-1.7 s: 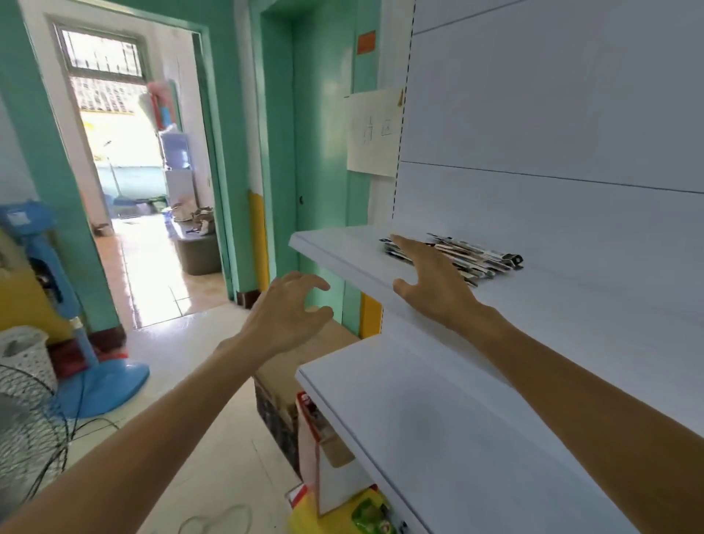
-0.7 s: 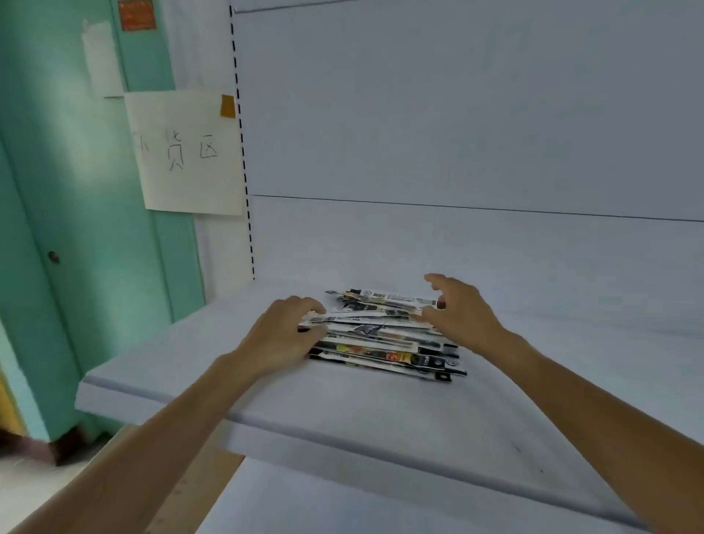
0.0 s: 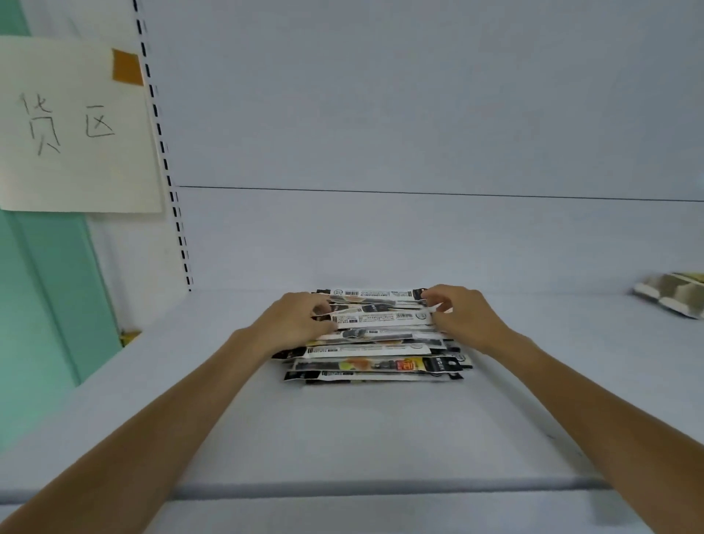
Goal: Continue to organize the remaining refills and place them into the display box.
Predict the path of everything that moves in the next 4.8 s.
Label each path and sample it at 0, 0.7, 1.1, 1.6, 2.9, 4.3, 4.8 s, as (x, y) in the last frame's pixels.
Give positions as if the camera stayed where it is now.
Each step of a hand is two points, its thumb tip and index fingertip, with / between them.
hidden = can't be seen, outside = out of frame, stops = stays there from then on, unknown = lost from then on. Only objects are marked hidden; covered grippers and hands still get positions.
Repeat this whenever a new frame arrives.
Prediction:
bunch of packaged pen refills: (380, 316) (359, 281) (324, 267) (306, 249) (318, 301) outside outside
left hand: (338, 323)/(331, 307) (333, 290)/(328, 281) (296, 243)/(302, 247) (272, 249)/(282, 273) (332, 313)/(321, 273) outside outside
right hand: (433, 315)/(419, 294) (414, 287)/(407, 278) (372, 295)/(372, 293) (331, 283)/(338, 275) (348, 327)/(361, 309) outside outside

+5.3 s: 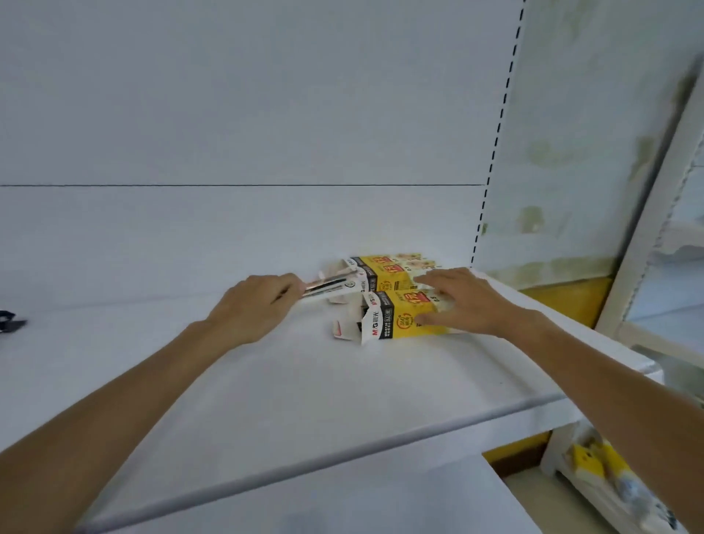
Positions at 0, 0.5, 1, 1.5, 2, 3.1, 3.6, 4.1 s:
bunch of packaged pen refills: (299, 292) (305, 320) (304, 322) (346, 311) (344, 311) (353, 306) hidden hidden
yellow cardboard display box: (409, 313) (393, 309) (392, 308) (395, 312) (390, 310) (390, 309) (389, 310) (404, 310)
left hand: (300, 280)/(301, 301) (306, 311)/(303, 333) (300, 315)/(288, 330) (351, 308)/(340, 322) (295, 304)/(296, 315) (345, 303)/(356, 302) (347, 299)/(355, 310) (387, 301)/(387, 306)
right hand: (406, 320)/(410, 279) (405, 312)/(398, 281) (420, 309)/(395, 277) (421, 312)/(393, 279) (407, 311)/(394, 279) (422, 309)/(397, 277) (406, 310)/(397, 279) (425, 310)/(416, 290)

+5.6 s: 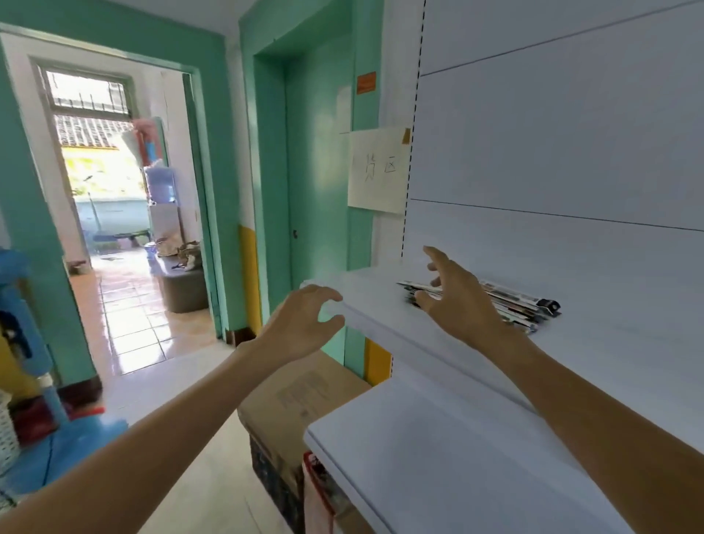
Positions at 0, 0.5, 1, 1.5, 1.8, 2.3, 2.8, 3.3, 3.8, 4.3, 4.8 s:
bunch of packaged pen refills: hidden hidden (467, 303) (463, 252) (449, 254) (457, 254) (424, 241) (418, 245) (400, 228) (408, 264) (411, 269)
left hand: (340, 311)/(344, 291) (416, 285)/(423, 277) (445, 294)/(452, 283) (436, 251)/(442, 252) (444, 253)/(446, 261) (430, 249)/(434, 253) (431, 233)/(435, 235) (429, 238)/(428, 234) (418, 226)/(421, 235) (408, 271)/(414, 249) (404, 267)/(412, 262)
right hand: (416, 289)/(424, 243) (489, 273)/(502, 244) (504, 311)/(504, 302) (487, 266)/(483, 275) (455, 271)/(459, 273) (460, 256)/(470, 266) (419, 246)/(418, 271) (418, 272)/(421, 270) (421, 235)/(421, 252) (432, 252)/(437, 265) (435, 256)/(432, 267)

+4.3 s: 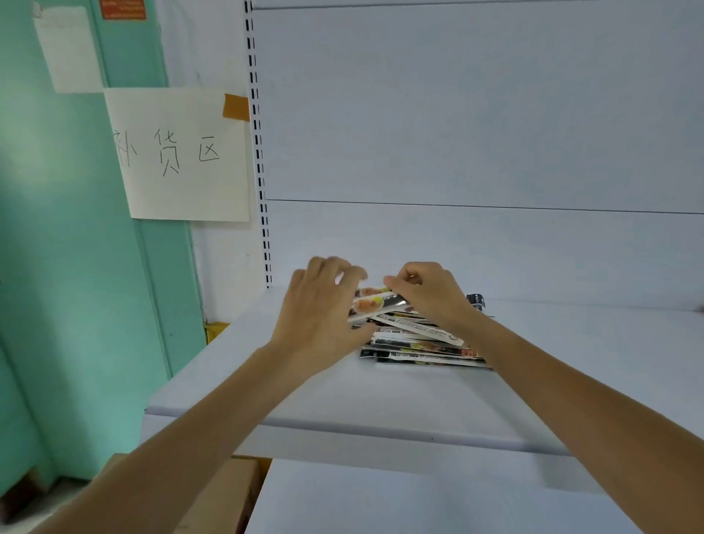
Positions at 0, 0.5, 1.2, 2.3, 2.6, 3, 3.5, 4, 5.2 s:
bunch of packaged pen refills: (357, 304) (357, 309) (601, 319) outside outside outside outside outside outside
left hand: (378, 319)/(367, 279) (351, 311)/(353, 297) (638, 315)/(600, 323) outside outside outside outside outside outside
right hand: (383, 276)/(394, 294) (386, 282)/(385, 297) outside outside outside outside outside outside outside

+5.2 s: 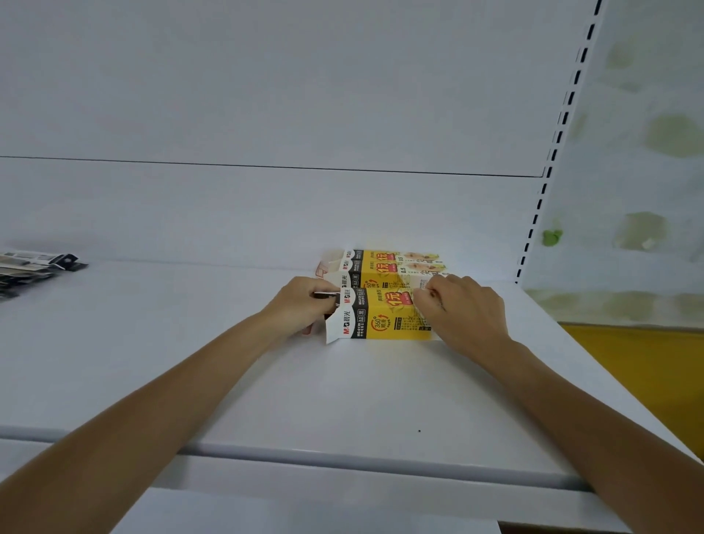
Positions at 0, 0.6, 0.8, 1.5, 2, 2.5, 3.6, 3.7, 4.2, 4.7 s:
yellow cardboard display box: (387, 313) (386, 314) (386, 312) (380, 314) (384, 311) (427, 311) stops
left hand: (340, 297)/(353, 300) (338, 301)/(335, 290) (345, 308)/(342, 263) (322, 294)/(329, 305) (344, 337)/(360, 323) (123, 389)/(117, 359) outside outside outside outside
right hand: (421, 288)/(437, 304) (418, 289)/(438, 307) (422, 289)/(438, 305) (416, 287)/(433, 310) (423, 284)/(434, 300) (230, 277)/(224, 238) outside outside outside outside

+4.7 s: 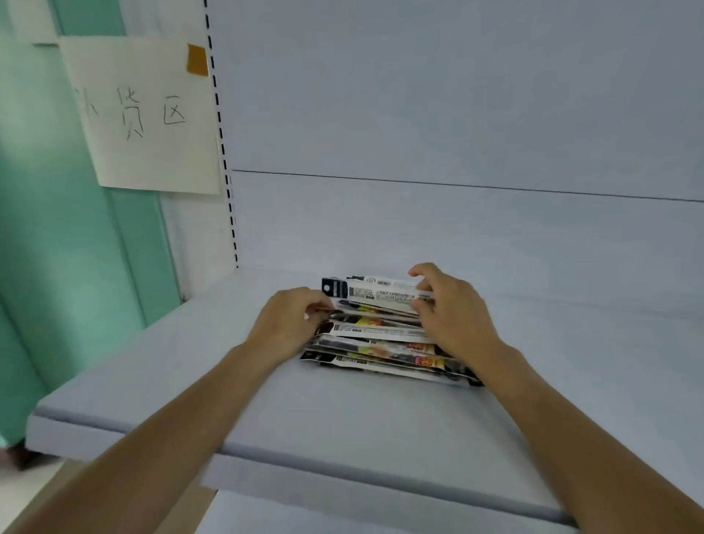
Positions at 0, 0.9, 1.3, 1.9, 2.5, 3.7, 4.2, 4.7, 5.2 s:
bunch of packaged pen refills: (376, 295) (337, 288) (333, 278) (367, 290) (423, 311) outside outside outside outside
left hand: (324, 310)/(333, 306) (332, 287)/(341, 277) (338, 276)/(337, 266) (381, 307)/(365, 307) (423, 323)/(422, 314) outside outside outside outside
right hand: (413, 292)/(406, 273) (388, 327)/(393, 297) (398, 307)/(395, 303) (395, 290)/(398, 294) (455, 277)/(465, 283) outside outside outside outside

